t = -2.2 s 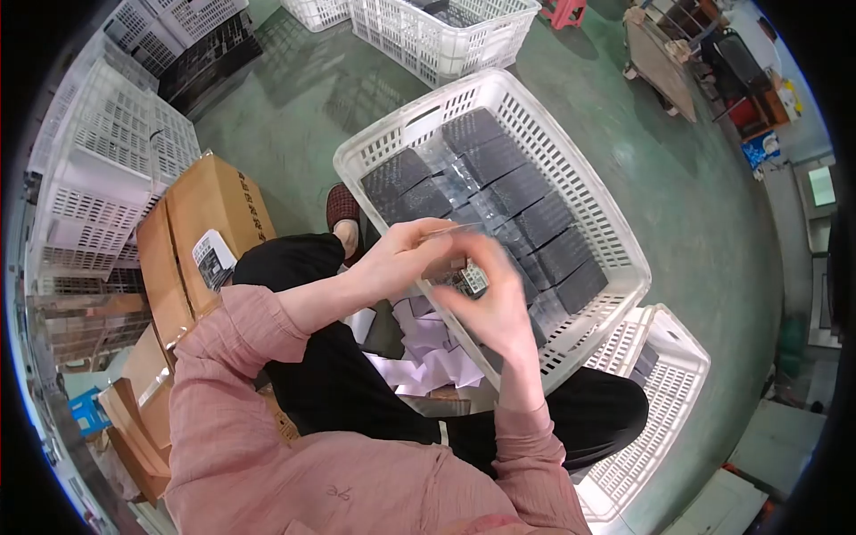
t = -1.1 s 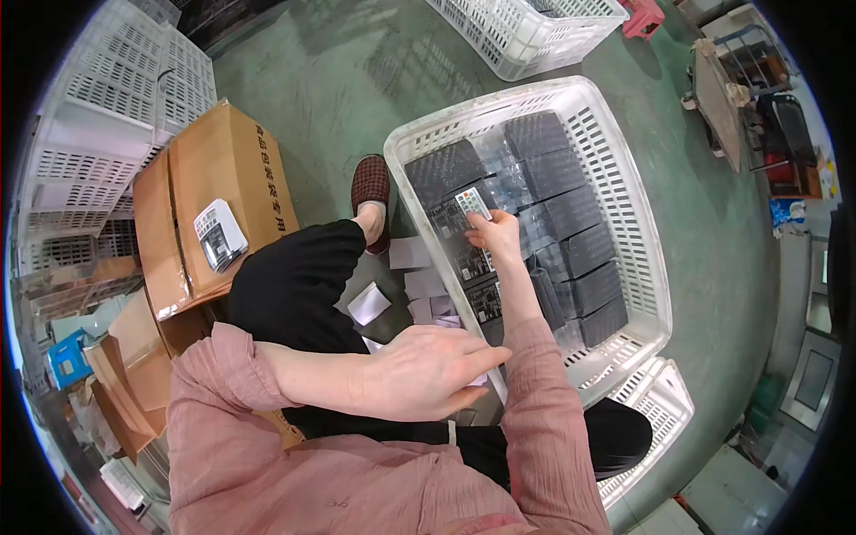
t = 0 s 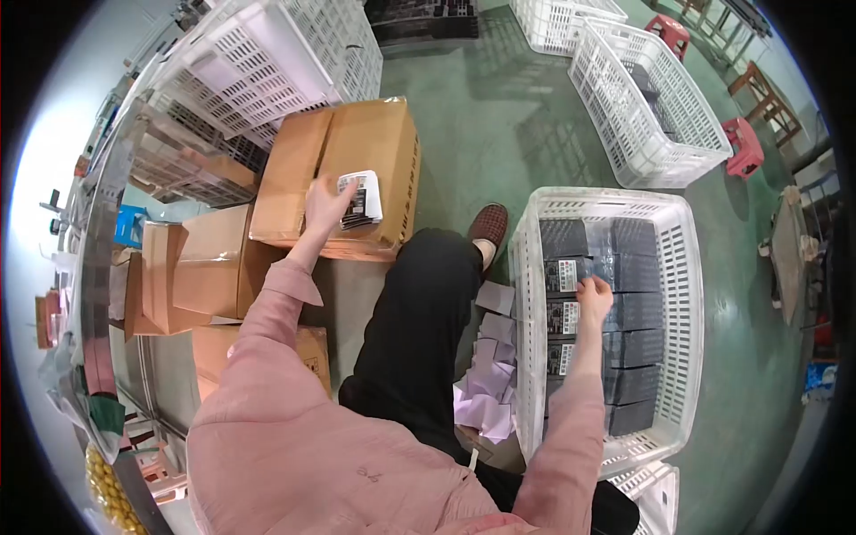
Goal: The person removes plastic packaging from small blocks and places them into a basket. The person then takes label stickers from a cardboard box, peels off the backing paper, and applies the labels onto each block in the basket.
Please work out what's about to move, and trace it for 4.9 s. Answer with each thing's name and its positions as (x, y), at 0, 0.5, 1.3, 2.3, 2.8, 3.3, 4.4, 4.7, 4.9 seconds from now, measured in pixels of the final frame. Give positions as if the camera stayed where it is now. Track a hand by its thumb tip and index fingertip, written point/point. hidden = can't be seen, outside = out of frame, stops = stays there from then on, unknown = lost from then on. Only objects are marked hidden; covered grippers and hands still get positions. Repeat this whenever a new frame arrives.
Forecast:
black and white label sticker: (356, 199) (348, 193) (621, 340) (586, 351) (599, 344) (593, 365) (559, 240) stops
white backing paper: hidden hidden hidden hidden (594, 346) (530, 362) hidden hidden hidden
left hand: (356, 182)/(336, 176) (342, 194)/(327, 193) (603, 349)/(600, 352) (591, 352)/(589, 356) (569, 344)/(565, 347) (584, 333)/(602, 307) (560, 353)/(587, 298) (556, 361)/(586, 313) (557, 363)/(587, 319)
right hand: (587, 277)/(588, 275) (606, 323)/(607, 320) (620, 356)/(628, 340) (601, 348)/(623, 337) (616, 357)/(610, 355) (611, 384)/(616, 355) (563, 245)/(563, 249) stops

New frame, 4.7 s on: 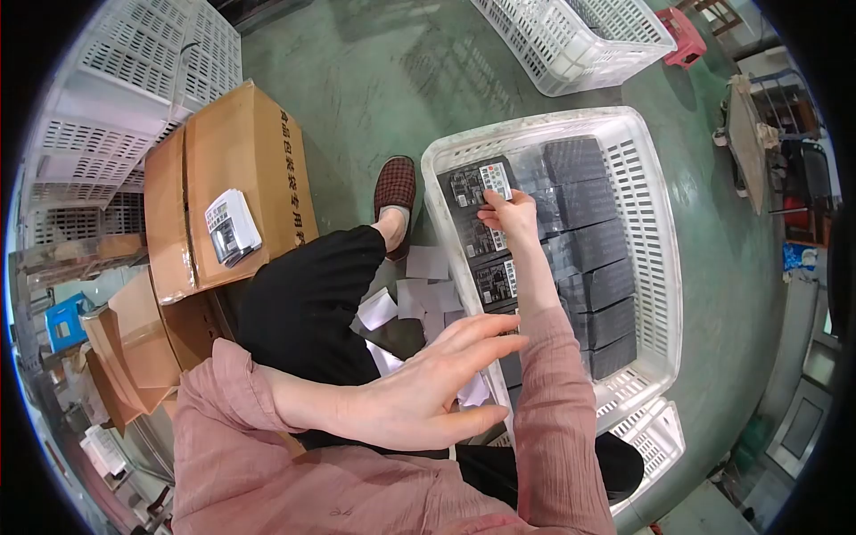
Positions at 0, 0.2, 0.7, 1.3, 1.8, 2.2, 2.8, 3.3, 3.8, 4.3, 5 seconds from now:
black and white label sticker: (227, 227) (227, 227) (227, 227) (227, 227) (224, 226) (220, 229) (603, 359) (597, 363) (552, 369) (618, 404) (561, 390)
white backing paper: hidden hidden hidden hidden hidden hidden hidden hidden (535, 329) (458, 434) hidden
left hand: (496, 414)/(526, 340) (497, 417)/(529, 348) (497, 421)/(529, 363) (209, 227)/(196, 209) (234, 241)/(220, 244) (213, 247)/(206, 252) (562, 391)/(556, 387) (561, 405)/(561, 397) (543, 406)/(546, 404) (452, 409)/(450, 397) (543, 391)/(545, 383)
right hand: (486, 190)/(488, 193) (486, 189)/(488, 193) (484, 188)/(487, 192) (502, 183)/(501, 190) (535, 176)/(535, 175) (572, 257)/(567, 251) (589, 388)/(598, 357) (588, 390)/(598, 356) (559, 397)/(550, 384) (635, 417)/(630, 409) (607, 404)/(607, 375)

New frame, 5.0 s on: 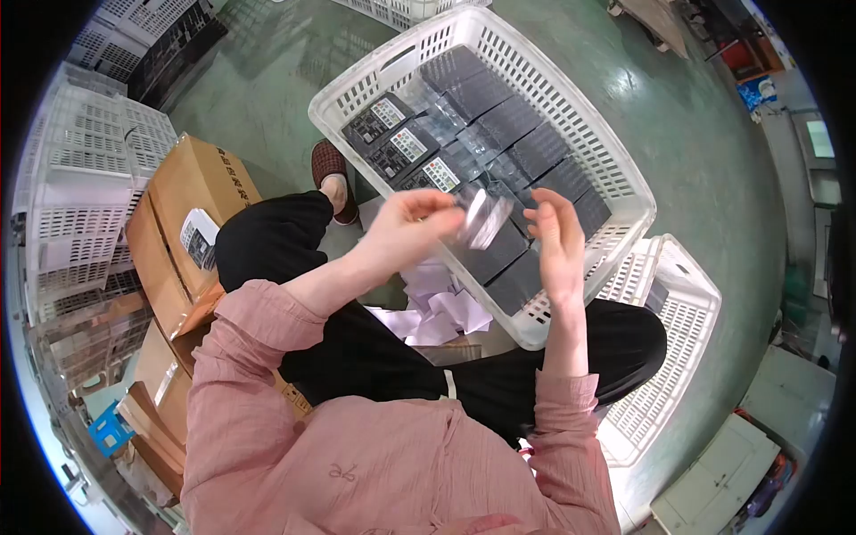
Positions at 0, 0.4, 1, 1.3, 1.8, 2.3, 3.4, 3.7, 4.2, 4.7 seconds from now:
black and white label sticker: (481, 217) (485, 200) (494, 251) stops
black and white label sticker: (199, 239) (199, 239) (199, 239) (199, 239) (199, 239) (199, 239) (152, 185) (468, 210) (493, 212) (492, 220)
left hand: (459, 222)/(461, 217) (467, 230)/(466, 205) (444, 233)/(449, 192) (446, 238)/(455, 199) (448, 239)/(456, 197) (185, 205)/(169, 203) (158, 208)/(165, 205) (441, 236)/(447, 235) (475, 223)/(480, 221) (465, 239)/(469, 238)
right hand: (538, 210)/(534, 195) (507, 214)/(502, 215) (501, 252)/(506, 254) (500, 250)/(505, 252) (499, 249)/(506, 254) (487, 238)/(491, 248) (489, 233)/(492, 226) (460, 257)/(467, 235) (495, 233)/(513, 200) (501, 222)/(505, 199)

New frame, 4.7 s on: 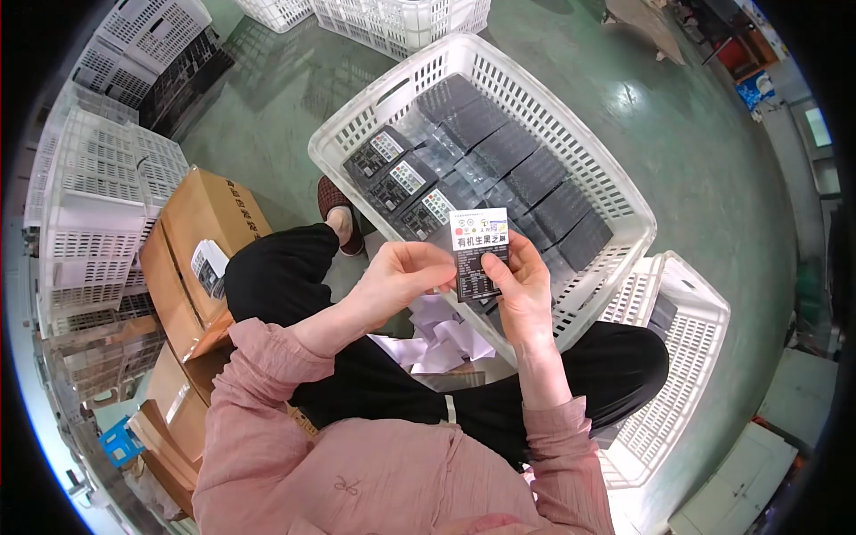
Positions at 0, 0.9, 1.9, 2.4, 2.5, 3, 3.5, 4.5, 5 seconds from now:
black and white label sticker: (480, 253) (437, 248) (451, 259) (479, 313) (495, 302) (528, 300) (527, 306) stops
left hand: (451, 273)/(457, 272) (453, 281)/(457, 282) (455, 270)/(464, 272) (461, 333)/(472, 316) (456, 335)/(466, 303) (437, 373)/(450, 351) (416, 395)/(431, 369) (424, 385)/(439, 361) (436, 374)/(447, 353)
right hand: (488, 254)/(494, 230) (460, 282)/(459, 273) (467, 293)/(473, 283) (488, 312)/(495, 309) (511, 297)/(515, 296) (533, 303)/(540, 304) (534, 311)/(542, 311) stops

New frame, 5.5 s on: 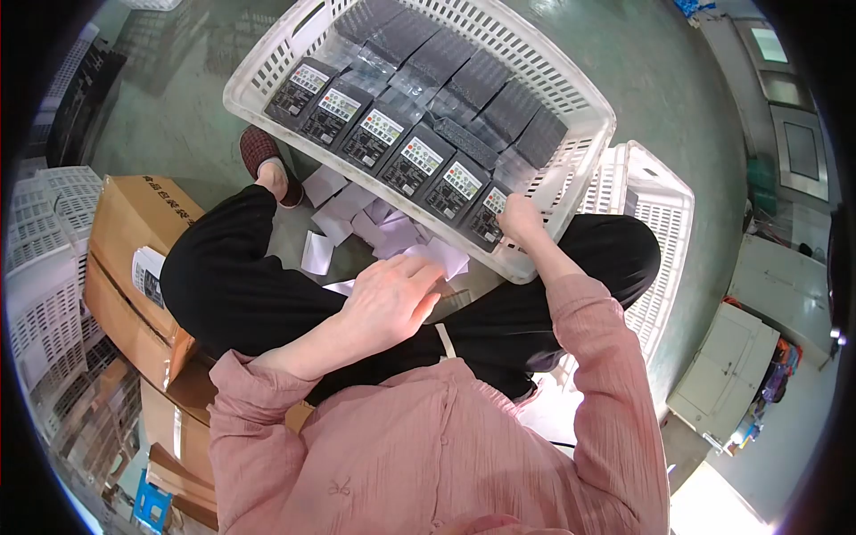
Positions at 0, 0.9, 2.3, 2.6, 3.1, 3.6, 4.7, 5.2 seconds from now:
black and white label sticker: (148, 277) (149, 281) (490, 80) (485, 93) (456, 106) (486, 106) (446, 125) (436, 124)
black and white label sticker: hidden hidden outside (140, 283) (153, 280) stops
left hand: (433, 299)/(437, 274) (155, 286)/(151, 305) (265, 32)/(275, 33) (128, 291)/(135, 290) (364, 142)/(370, 129) (460, 124)/(463, 129) (454, 147)/(454, 152) (452, 156)/(450, 162)
right hand: (499, 217)/(511, 211) (490, 168)/(497, 161) (524, 72)/(508, 89) (509, 100)/(495, 99) (488, 106)/(463, 101) (514, 104)/(494, 97) (492, 138)/(493, 141) (466, 164)/(466, 158)

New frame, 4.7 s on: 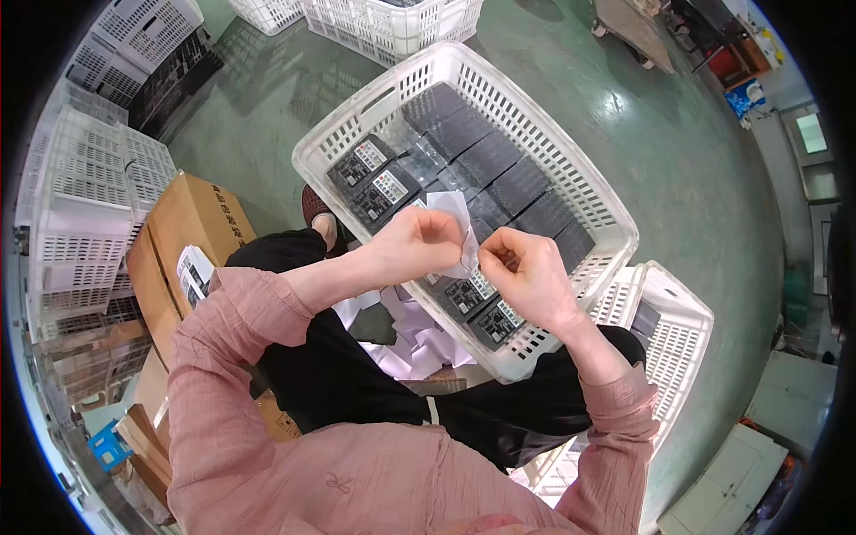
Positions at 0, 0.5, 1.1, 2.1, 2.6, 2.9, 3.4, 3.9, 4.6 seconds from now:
black and white label sticker: (459, 234) (449, 233) (547, 200) (493, 211) (528, 181) (524, 180) (524, 179) (519, 184) (516, 186)
white backing paper: (448, 214) (441, 217) (385, 370) hidden hidden hidden hidden hidden hidden
left hand: (455, 257)/(455, 261) (451, 265)/(448, 270) (407, 340)/(410, 336) (440, 255)/(435, 218) (443, 267)/(451, 234) (451, 269)/(458, 237) (452, 273)/(464, 244) (399, 209)/(407, 182) (213, 299)/(188, 291)
right hand: (487, 255)/(490, 258) (461, 274)/(468, 267) (573, 230)/(570, 222) (506, 216)/(506, 214) (531, 182)/(537, 187) (526, 179)/(538, 186) (525, 180)/(541, 186) (523, 175)/(549, 199) (553, 172)/(553, 174)

